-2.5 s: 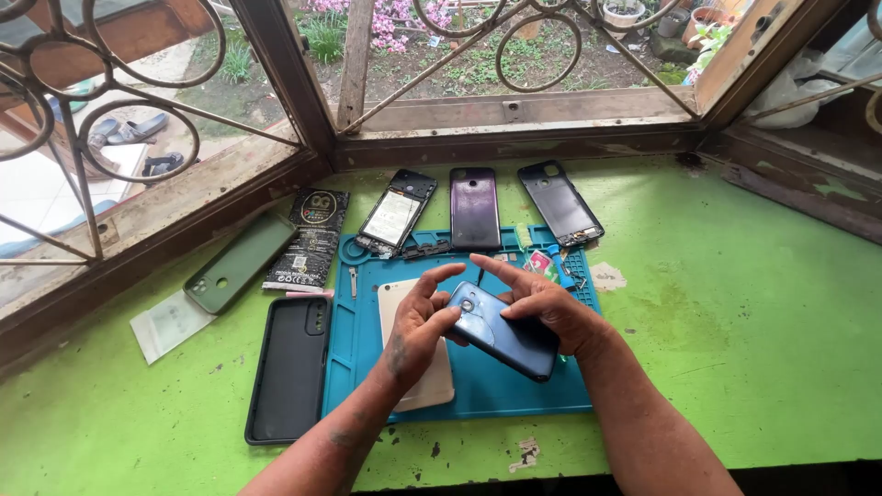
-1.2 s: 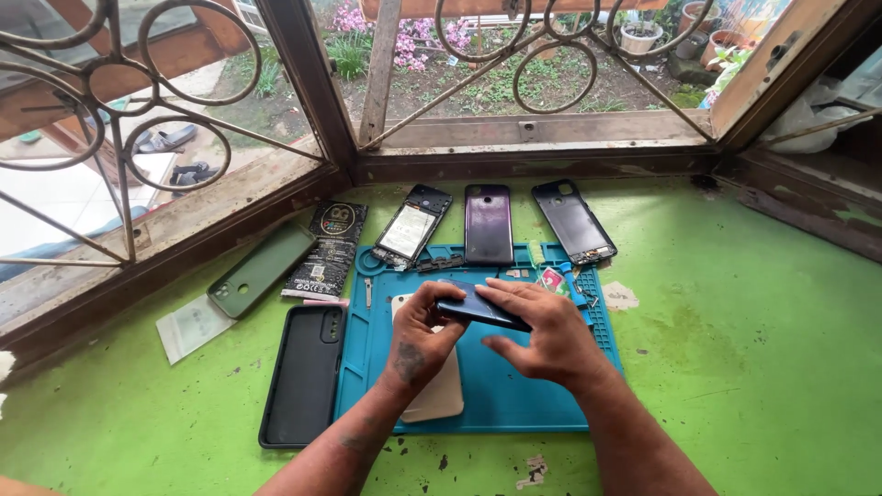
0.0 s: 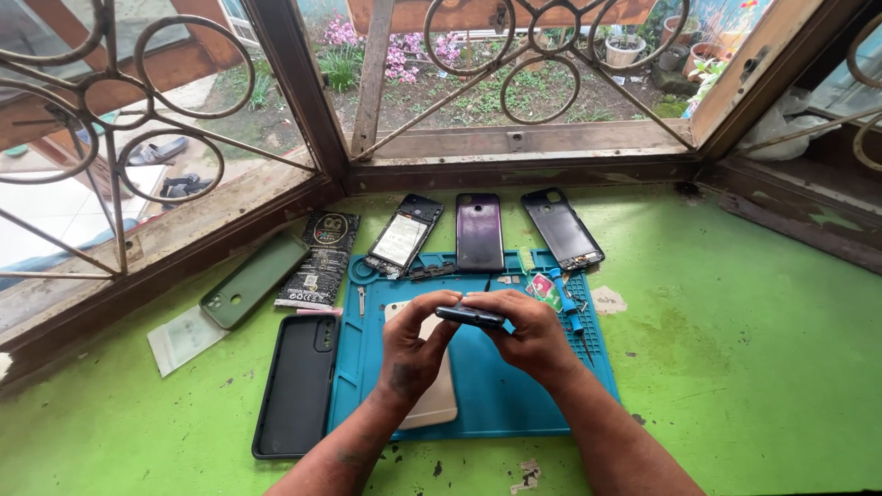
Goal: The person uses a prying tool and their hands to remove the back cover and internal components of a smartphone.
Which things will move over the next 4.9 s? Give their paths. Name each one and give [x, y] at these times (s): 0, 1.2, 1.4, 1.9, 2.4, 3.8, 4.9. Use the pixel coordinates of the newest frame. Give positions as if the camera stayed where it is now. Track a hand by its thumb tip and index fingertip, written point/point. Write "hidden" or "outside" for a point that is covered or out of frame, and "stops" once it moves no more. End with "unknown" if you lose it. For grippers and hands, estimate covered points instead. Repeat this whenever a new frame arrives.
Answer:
dark blue smartphone: [470, 316] [489, 310] [487, 315] [484, 314] [488, 311] [445, 306] [466, 331]
left hand: [458, 316]/[456, 299] [459, 314]/[471, 304] [464, 314]/[474, 306] [465, 314]/[466, 302] [455, 313]/[461, 309] [418, 282]/[414, 263] [444, 294]/[441, 269]
right hand: [480, 316]/[467, 301] [492, 318]/[487, 296] [488, 319]/[483, 307] [502, 315]/[503, 306] [503, 311]/[504, 309] [475, 337]/[447, 311] [479, 319]/[476, 284]

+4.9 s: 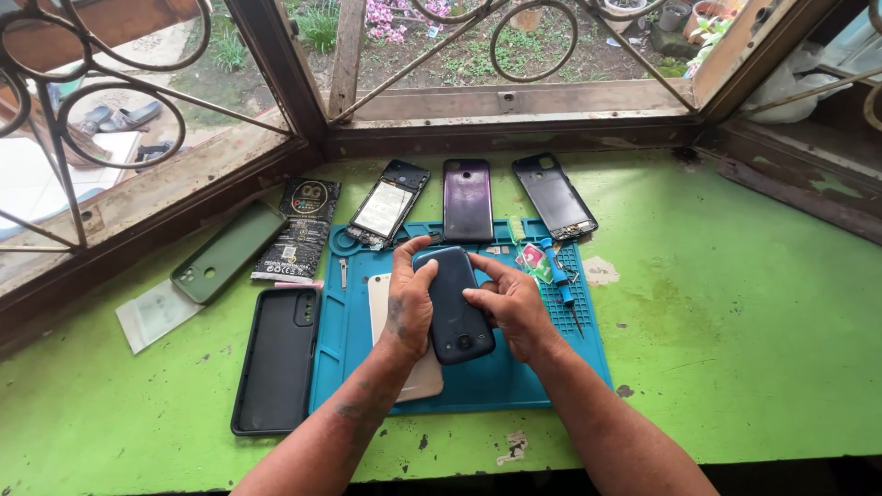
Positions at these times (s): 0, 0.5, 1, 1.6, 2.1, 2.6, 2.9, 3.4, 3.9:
dark blue smartphone: [453, 303] [451, 284] [403, 259] [427, 275] [425, 276] [426, 276] [426, 277] [443, 285] [461, 298]
small blue prying pick: hidden hidden [517, 272] [517, 272] [517, 274] [521, 271] [521, 273] [501, 253] [493, 258]
left hand: [430, 265]/[427, 238] [435, 248]/[440, 247] [385, 226]/[389, 228] [419, 242]/[424, 241] [419, 243]/[425, 240] [418, 243]/[424, 240] [416, 242]/[424, 242] [432, 250]/[440, 245] [450, 261]/[459, 256]
right hand: [467, 291]/[464, 254] [499, 261]/[491, 233] [568, 228]/[556, 221] [522, 274]/[515, 262] [526, 283]/[519, 264] [521, 282]/[521, 265] [517, 283]/[518, 274] [508, 254]/[510, 251] [495, 251]/[496, 251]

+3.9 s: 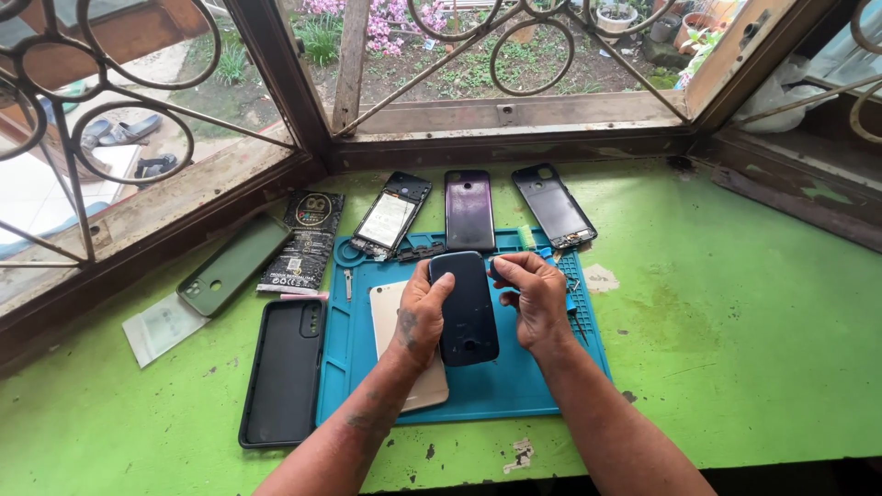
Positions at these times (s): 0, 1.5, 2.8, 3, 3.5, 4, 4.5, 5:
dark blue smartphone: [463, 307] [468, 307] [468, 304] [467, 301] [458, 298] [444, 289] [438, 288] [430, 282]
small blue prying pick: [493, 267] [494, 265] [495, 263] [495, 265] [486, 271] [479, 275] [472, 280] [470, 288]
left hand: [452, 271]/[460, 266] [457, 273]/[460, 269] [457, 271]/[463, 266] [453, 269]/[460, 265] [439, 266]/[451, 264] [424, 258]/[434, 257] [422, 256]/[429, 253] [412, 250]/[417, 248]
right hand: [496, 261]/[497, 261] [499, 262]/[497, 256] [499, 252]/[499, 263] [498, 253]/[498, 265] [487, 258]/[486, 268] [482, 265]/[481, 276] [476, 271]/[473, 290] [473, 279]/[469, 301]

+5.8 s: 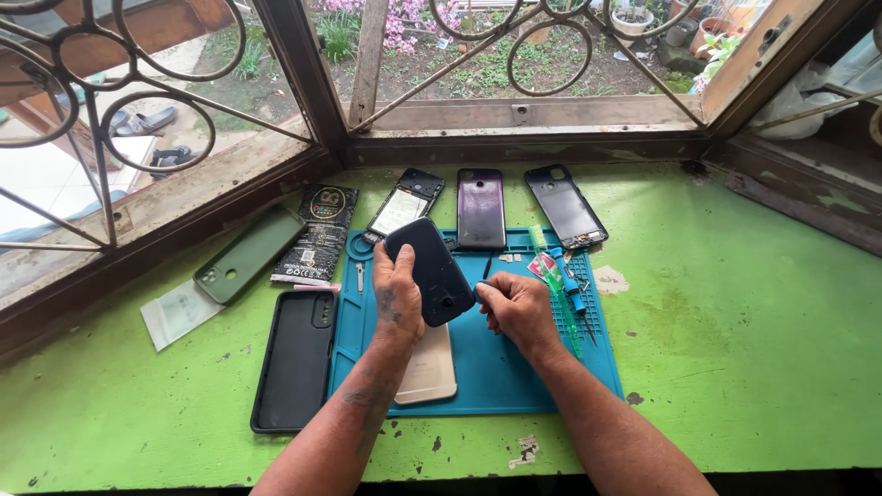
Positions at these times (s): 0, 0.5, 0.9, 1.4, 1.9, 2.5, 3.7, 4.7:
dark blue smartphone: [430, 271] [431, 272] [480, 274] [507, 344] [501, 332] [484, 306] [483, 304] [461, 283]
small blue prying pick: [478, 293] [468, 295] [521, 260] [510, 286] [502, 269] [520, 255] [519, 258] [494, 268]
left hand: [406, 243]/[415, 245] [408, 244]/[415, 245] [452, 273]/[441, 262] [519, 327]/[522, 317] [504, 293]/[506, 313] [476, 271]/[489, 283] [477, 271]/[488, 283] [450, 253]/[463, 266]
right hand: [480, 284]/[477, 305] [469, 287]/[466, 303] [527, 253]/[525, 267] [501, 284]/[514, 296] [497, 258]/[503, 273] [527, 246]/[517, 259] [522, 249]/[511, 258] [499, 267]/[492, 286]

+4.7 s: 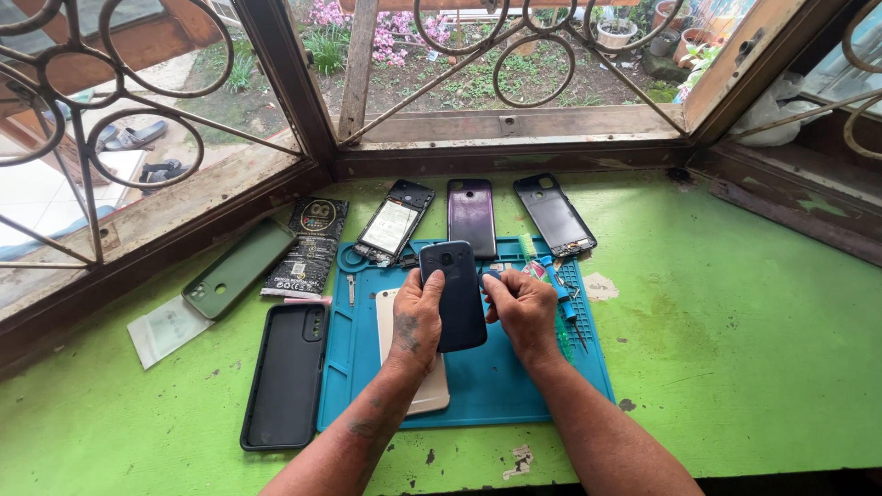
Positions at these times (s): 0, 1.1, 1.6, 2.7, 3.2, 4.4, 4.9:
dark blue smartphone: [452, 295] [426, 281] [427, 281] [438, 286] [445, 290] [428, 281] [417, 278]
small blue prying pick: [485, 278] [469, 295] [472, 291] [475, 291] [480, 289] [469, 297] [465, 301]
left hand: [441, 265]/[453, 277] [405, 255]/[419, 267] [409, 256]/[422, 266] [418, 259]/[436, 268] [427, 261]/[443, 270] [409, 253]/[424, 262] [395, 253]/[411, 263]
right hand: [490, 277]/[483, 297] [472, 290]/[469, 313] [479, 287]/[470, 309] [484, 285]/[474, 303] [487, 283]/[479, 301] [475, 292]/[470, 313] [470, 294]/[466, 318]

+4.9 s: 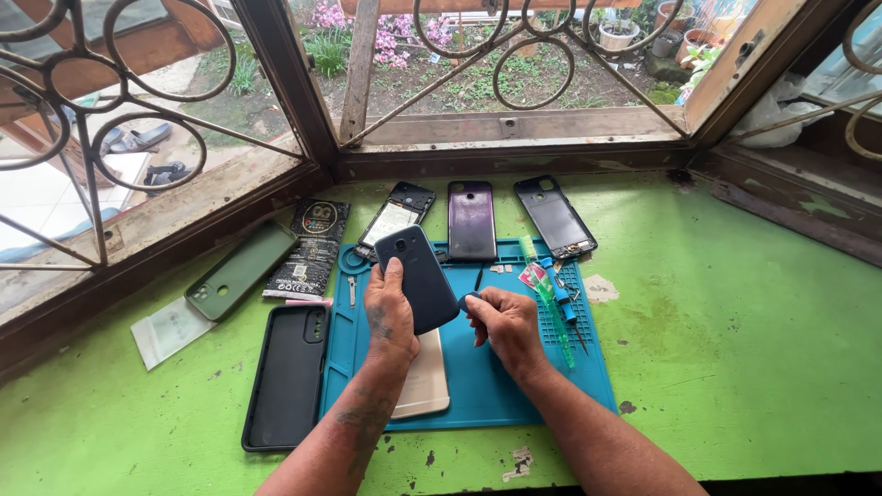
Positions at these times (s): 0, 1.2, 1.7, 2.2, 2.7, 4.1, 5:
dark blue smartphone: [416, 280] [409, 274] [459, 274] [503, 312] [488, 344] [479, 342] [462, 312]
small blue prying pick: [464, 303] [467, 296] [507, 273] [527, 268] [511, 275] [519, 288] [494, 287]
left hand: [394, 255]/[410, 265] [382, 262]/[389, 261] [439, 279]/[440, 272] [475, 296]/[495, 298] [483, 303]/[494, 303] [484, 303]/[491, 314] [448, 276]/[462, 278]
right hand: [470, 296]/[465, 319] [473, 291]/[464, 290] [513, 267]/[506, 274] [534, 263]/[533, 271] [513, 271]/[506, 277] [519, 280]/[523, 301] [498, 280]/[493, 301]

